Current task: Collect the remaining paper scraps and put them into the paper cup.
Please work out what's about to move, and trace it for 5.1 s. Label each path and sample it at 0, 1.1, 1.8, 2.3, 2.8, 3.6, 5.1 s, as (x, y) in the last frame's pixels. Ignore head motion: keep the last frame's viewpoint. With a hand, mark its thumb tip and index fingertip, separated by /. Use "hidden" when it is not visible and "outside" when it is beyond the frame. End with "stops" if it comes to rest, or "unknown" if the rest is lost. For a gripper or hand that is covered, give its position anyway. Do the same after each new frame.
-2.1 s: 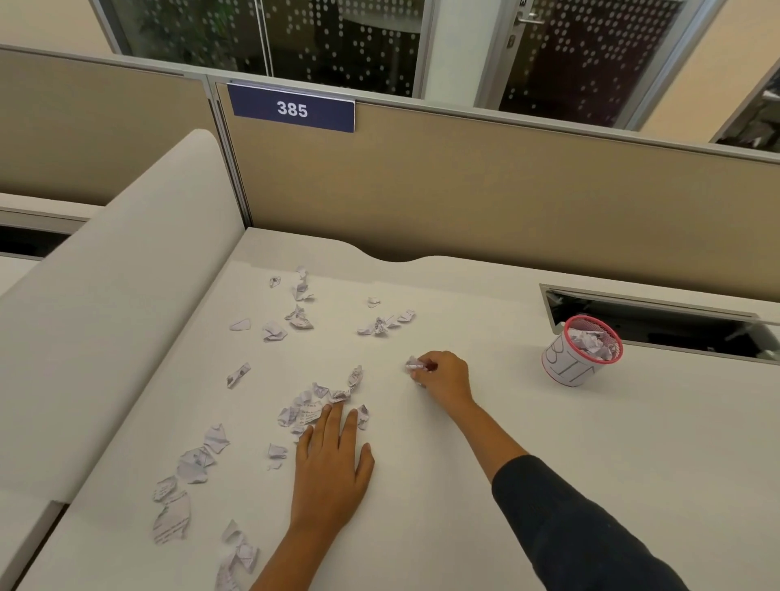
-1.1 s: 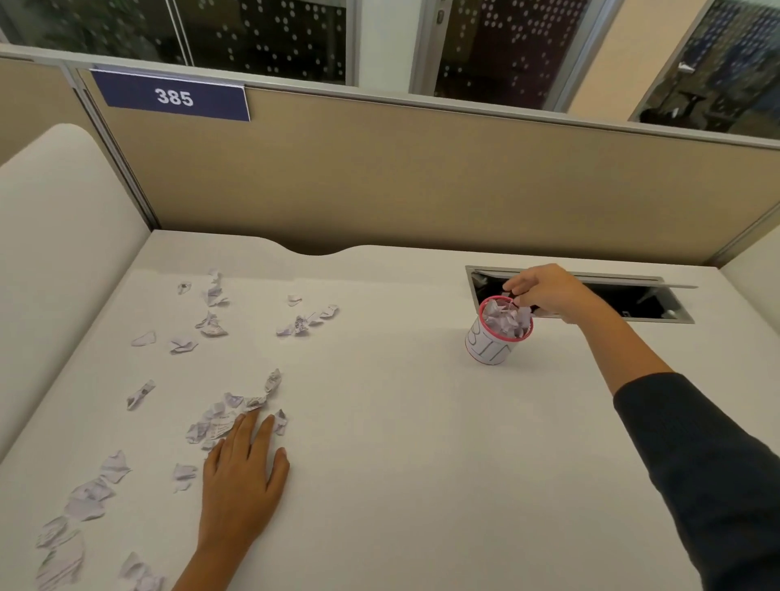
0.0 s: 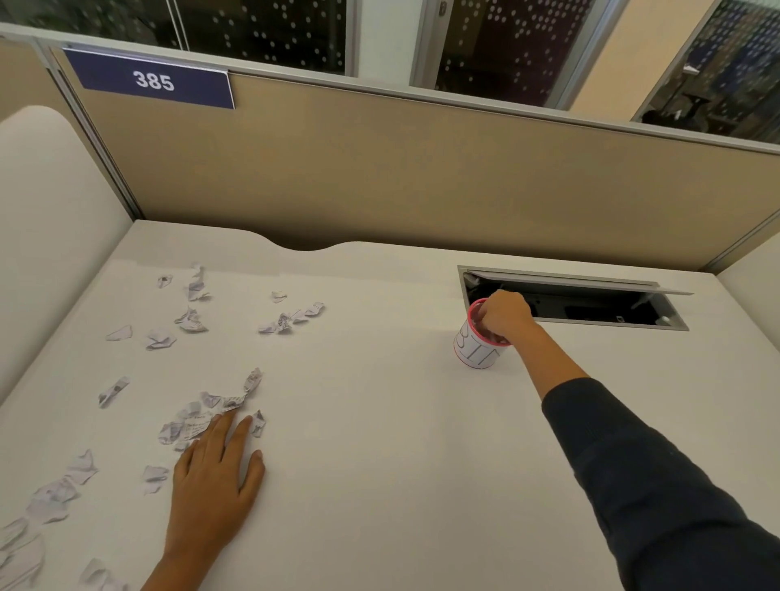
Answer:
handful of crumpled paper scraps: (100, 578) (100, 578) outside outside outside outside outside
left hand: (255, 457)/(247, 426) (242, 477)/(237, 439) outside outside outside outside outside
right hand: (479, 318)/(492, 312) (423, 534)/(407, 525) outside outside outside outside outside

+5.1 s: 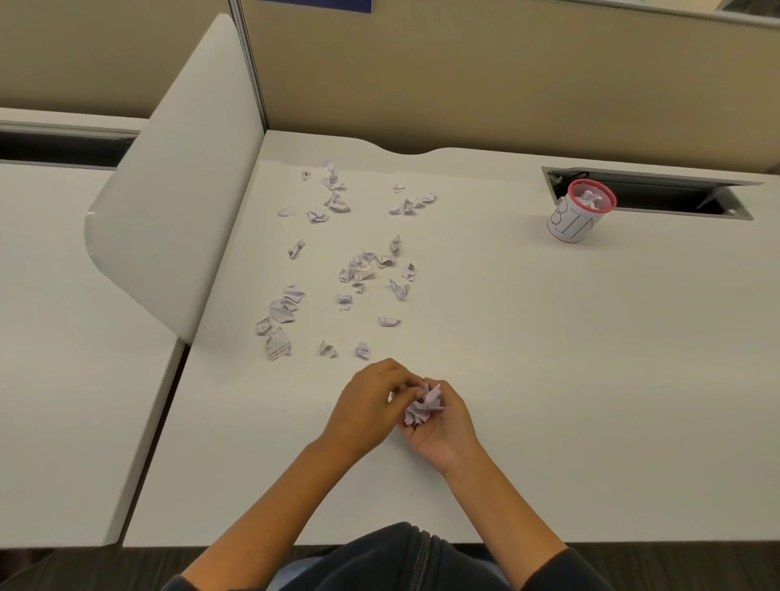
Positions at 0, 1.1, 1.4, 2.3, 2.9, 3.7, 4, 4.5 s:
handful of crumpled paper scraps: (423, 405) (474, 370) (513, 331) (626, 169) (593, 195) stops
bunch of lined paper scraps: (279, 320) (279, 320) (279, 320) (279, 320) (279, 320) (279, 320) (279, 320) (292, 306)
left hand: (420, 386)/(424, 385) (442, 323)/(453, 318) (508, 320)/(534, 293) (494, 305)/(480, 283) (493, 305)/(480, 282) (391, 323)/(376, 293) (298, 359)/(233, 319) (306, 326)/(285, 288)
right hand: (415, 386)/(413, 385) (470, 354)/(466, 347) (514, 305)/(504, 307) (630, 144)/(617, 154) (645, 144)/(625, 154) (501, 298)/(496, 302) (417, 323)/(435, 289) (365, 328)/(374, 274)

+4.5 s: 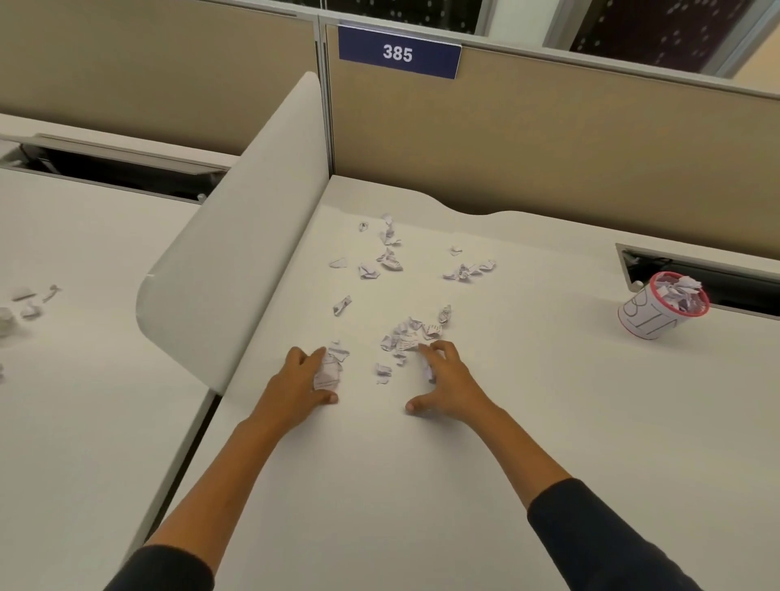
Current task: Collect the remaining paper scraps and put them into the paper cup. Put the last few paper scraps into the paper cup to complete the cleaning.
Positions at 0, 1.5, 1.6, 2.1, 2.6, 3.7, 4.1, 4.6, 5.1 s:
bunch of lined paper scraps: (328, 369) (391, 390) (392, 390) (466, 383) (628, 347) (687, 290) (670, 298) stops
small paper scrap: hidden hidden hidden (390, 377) (458, 397) (469, 398) (469, 398) (468, 395) (494, 378)
left hand: (339, 396)/(324, 349) (374, 363)/(379, 353) (368, 366)/(373, 354) (397, 385)/(391, 361) (465, 402)/(458, 388) (466, 405)/(481, 402) (466, 405)/(481, 401) (467, 401)/(478, 394) (488, 386)/(501, 379)
right hand: (402, 411)/(418, 347) (378, 396)/(389, 384) (385, 396)/(391, 388) (458, 393)/(454, 386) (617, 352)/(620, 343) (701, 269)/(701, 257) (665, 294)/(655, 288) (685, 281)/(671, 279) (715, 298)/(709, 292)

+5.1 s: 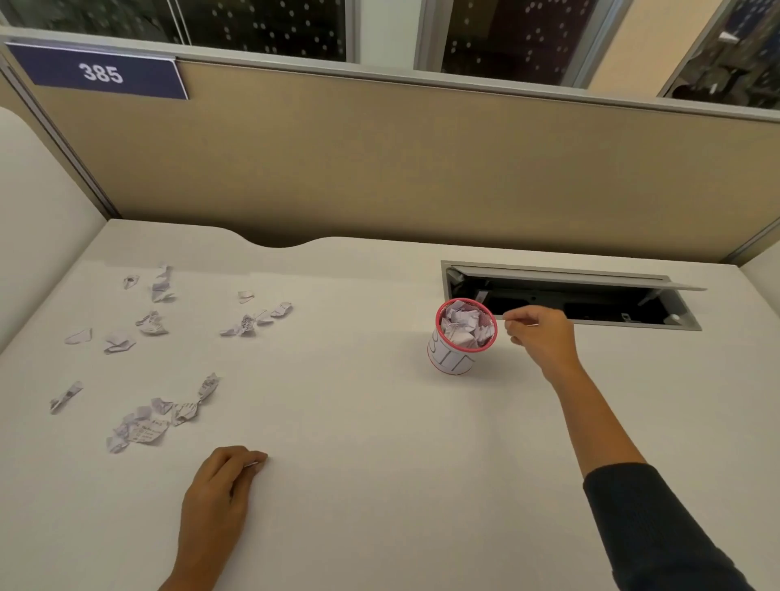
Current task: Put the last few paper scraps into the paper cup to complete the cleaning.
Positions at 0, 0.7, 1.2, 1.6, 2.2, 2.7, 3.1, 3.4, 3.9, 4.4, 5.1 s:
small paper scrap: (255, 463) (341, 399) (342, 400) (340, 398) (365, 408) (395, 435) (426, 396) (477, 311) hidden hidden hidden
left hand: (248, 474)/(261, 464) (337, 400)/(346, 398) (337, 401)/(345, 398) (334, 403)/(345, 398) (369, 411)/(372, 401) (388, 431)/(396, 424) (365, 430)/(376, 414) (329, 451)/(338, 431) (319, 474)/(334, 449) (205, 540)/(234, 525) (127, 450)/(118, 397)
right hand: (508, 321)/(502, 315) (466, 332)/(462, 311) (485, 290)/(483, 283) (486, 302)/(484, 282) (445, 377)/(443, 366) (393, 443)/(379, 421) (433, 385)/(431, 377) (484, 308)/(486, 300) (503, 311)/(503, 306) (384, 425)/(370, 417) (140, 455)/(176, 380)

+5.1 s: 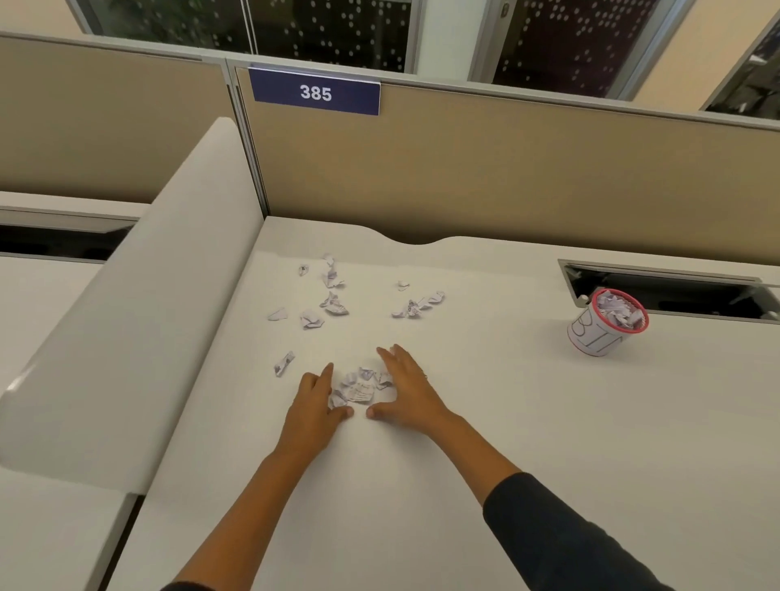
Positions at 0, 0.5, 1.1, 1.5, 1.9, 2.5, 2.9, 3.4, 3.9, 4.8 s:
pile of crumpled paper scraps: (361, 386) (374, 403) (546, 347) (622, 301) (602, 317) (623, 310) (637, 309) (637, 309) hidden hidden
small paper scrap: hidden hidden (423, 422) (424, 418) (425, 417) (420, 419) (419, 415) (469, 448) (517, 388) hidden
small crumpled paper scrap: hidden (363, 378) (363, 378) (363, 378) (363, 378) (363, 378) (363, 378) (363, 378) (365, 385) (389, 411)
left hand: (351, 407)/(333, 364) (362, 409)/(363, 405) (414, 429)/(421, 428) (417, 426)/(421, 423) (421, 422)/(417, 421) (410, 431)/(419, 422) (418, 422)/(423, 421) (460, 434)/(473, 441) (380, 394)/(373, 371) (394, 420)/(403, 414)
right hand: (365, 411)/(378, 351) (384, 409)/(378, 398) (552, 352)/(549, 346) (635, 294)/(632, 290) (602, 312)/(601, 306) (645, 293)/(620, 291) (596, 336)/(585, 327) (466, 455)/(447, 418) (521, 394)/(514, 387) (652, 293)/(644, 286)

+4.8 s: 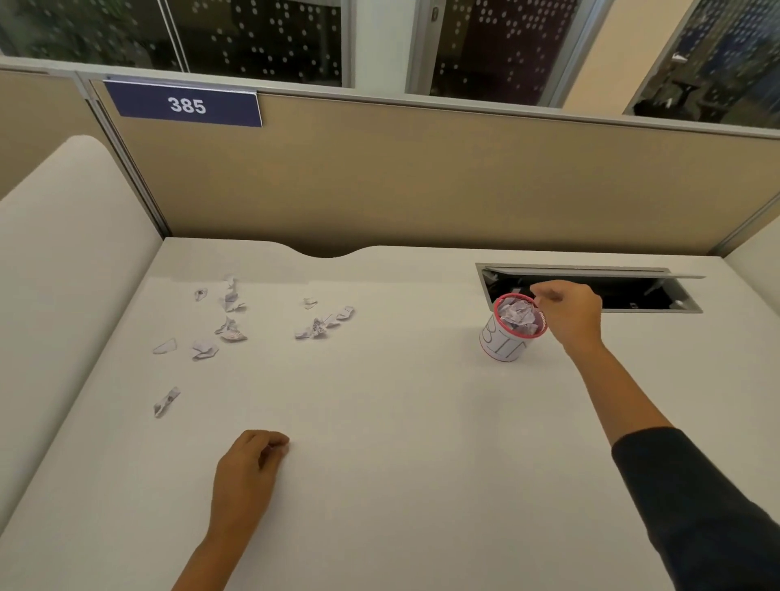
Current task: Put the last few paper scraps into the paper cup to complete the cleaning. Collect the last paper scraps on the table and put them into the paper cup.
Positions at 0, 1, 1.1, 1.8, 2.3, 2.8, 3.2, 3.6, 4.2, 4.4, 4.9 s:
small crumpled paper scrap: (283, 444) (440, 410) (476, 373) (522, 298) hidden hidden hidden hidden hidden hidden hidden
long twisted paper scrap: (166, 402) (166, 402) (166, 402) (166, 402) (166, 402) (166, 402) (164, 408) (163, 414) (186, 432) (209, 434) (228, 432)
small bunch of paper scraps: (324, 324) (324, 324) (324, 324) (324, 324) (324, 324) (324, 324) (318, 329) (309, 350) (420, 359) (499, 330) (519, 312)
left hand: (283, 454)/(291, 447) (349, 422)/(358, 410) (327, 424)/(334, 406) (311, 428)/(308, 405) (265, 458)/(254, 429) (170, 427)/(146, 411) (170, 421)/(173, 391) (168, 428)/(179, 406) (177, 440)/(186, 426) (198, 445)/(206, 432) (214, 447)/(224, 433)
right hand: (541, 297)/(536, 290) (442, 406)/(449, 402) (472, 378)/(477, 375) (531, 290)/(530, 285) (418, 383)/(409, 376) (325, 384)/(378, 349) (305, 338)/(322, 309) (314, 352)/(311, 350) (428, 358)/(434, 346) (498, 330)/(505, 322) (532, 313)/(532, 308)

